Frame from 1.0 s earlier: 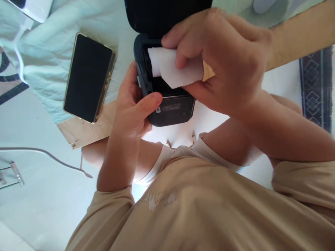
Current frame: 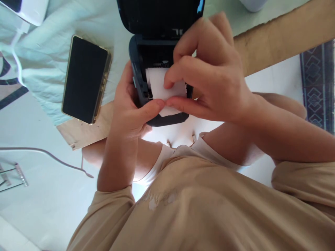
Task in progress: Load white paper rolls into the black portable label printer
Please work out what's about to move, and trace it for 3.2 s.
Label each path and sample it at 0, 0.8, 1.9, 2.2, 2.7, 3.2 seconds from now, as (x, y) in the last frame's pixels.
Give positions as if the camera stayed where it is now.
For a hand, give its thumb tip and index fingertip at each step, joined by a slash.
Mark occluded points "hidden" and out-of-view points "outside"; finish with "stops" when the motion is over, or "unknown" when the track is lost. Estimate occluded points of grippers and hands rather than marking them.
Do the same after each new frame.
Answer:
small white paper roll: (163, 86) (167, 90) (171, 107) (169, 111) stops
left hand: (170, 97)/(152, 65) (165, 106)/(148, 62) (150, 110)/(129, 40) (133, 104)/(130, 38) (136, 101)/(127, 37) (143, 92)/(136, 43)

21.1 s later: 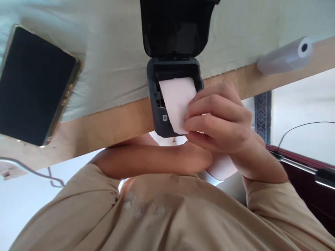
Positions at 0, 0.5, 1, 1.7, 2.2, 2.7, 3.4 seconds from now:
black portable label printer: (174, 91) (174, 91) (177, 91) (173, 91) (167, 84) (171, 83) (171, 87)
small white paper roll: (177, 98) (177, 101) (176, 102) (176, 116) (167, 106) (173, 100) (173, 113)
right hand: (187, 119)/(187, 128) (177, 138)/(181, 131) (218, 4)/outside (188, 88)/(181, 55) (178, 75)/(172, 50) (182, 73)/(180, 43) (184, 84)/(162, 55)

